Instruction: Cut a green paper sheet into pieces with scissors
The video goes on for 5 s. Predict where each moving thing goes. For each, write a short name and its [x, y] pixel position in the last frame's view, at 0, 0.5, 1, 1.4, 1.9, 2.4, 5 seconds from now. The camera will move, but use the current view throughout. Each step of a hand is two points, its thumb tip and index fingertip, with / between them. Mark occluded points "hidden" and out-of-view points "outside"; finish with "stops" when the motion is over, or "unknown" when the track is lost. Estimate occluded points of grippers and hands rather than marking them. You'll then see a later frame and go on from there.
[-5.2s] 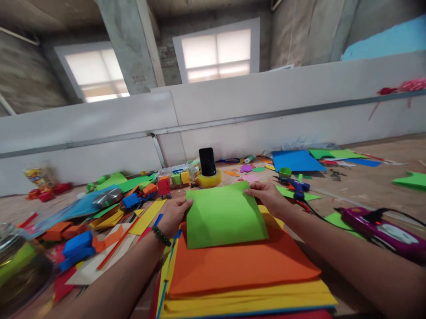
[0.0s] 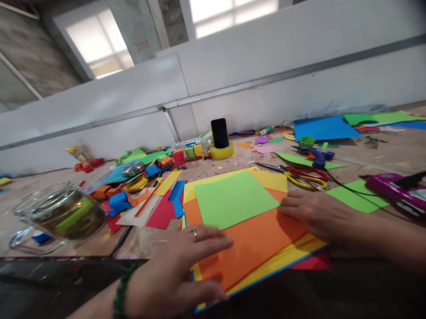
stack of colored sheets with orange top: [245, 230] [245, 225] [250, 215] [249, 219] stops
left hand: [227, 309]/[228, 256] [241, 291]/[245, 239] [239, 239]/[232, 218] [240, 211]/[242, 212] [239, 231]/[242, 227] [270, 213]/[260, 193] [252, 205]/[239, 183]

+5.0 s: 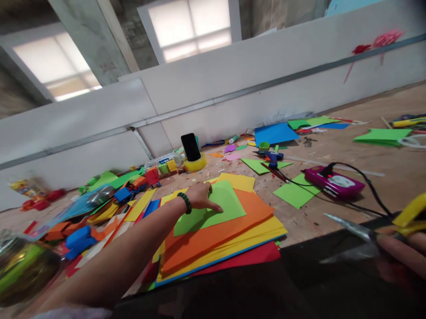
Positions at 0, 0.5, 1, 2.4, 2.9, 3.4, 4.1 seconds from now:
light green paper sheet: [210, 209] [211, 210] [209, 222] [217, 246] hidden hidden [222, 244]
scissors with yellow and red handles: hidden hidden [327, 228] [293, 250] [299, 255] [294, 260] [285, 267]
left hand: [223, 211]/[212, 192] [221, 200]/[214, 187] [215, 207]/[223, 199] [235, 239]/[243, 217] unknown

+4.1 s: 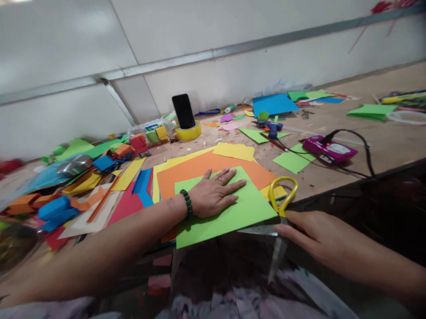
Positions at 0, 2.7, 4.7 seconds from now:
light green paper sheet: [224, 206] [226, 207] [237, 201]
scissors with yellow and red handles: [282, 221] hidden [269, 218]
left hand: [239, 198]/[246, 181] [225, 204]/[234, 187] [224, 197]/[233, 181]

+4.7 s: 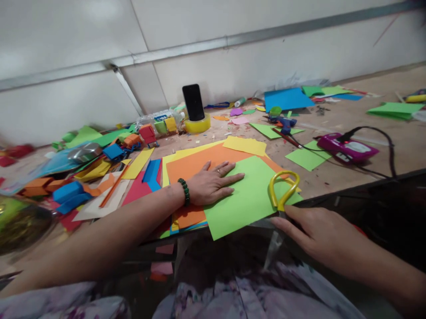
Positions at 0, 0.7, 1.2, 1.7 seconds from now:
scissors with yellow and red handles: [282, 214] [281, 220] [277, 222] [276, 219]
right hand: [275, 217]/[286, 226] [270, 223]/[285, 237] [266, 225]/[280, 237] [267, 224]/[279, 234]

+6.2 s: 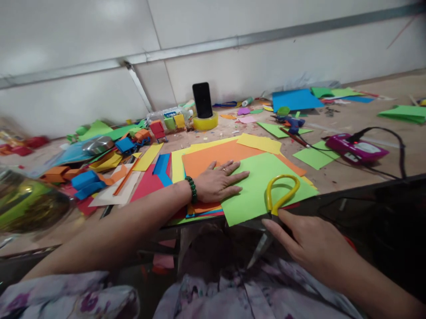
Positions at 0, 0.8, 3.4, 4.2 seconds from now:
light green paper sheet: [260, 184] [265, 186] [239, 115] [225, 111]
scissors with yellow and red handles: [274, 216] [272, 218] [318, 133] [318, 133]
right hand: [265, 220]/[279, 232] [265, 224]/[281, 232] [236, 156]/[233, 160] [251, 104]/[253, 106]

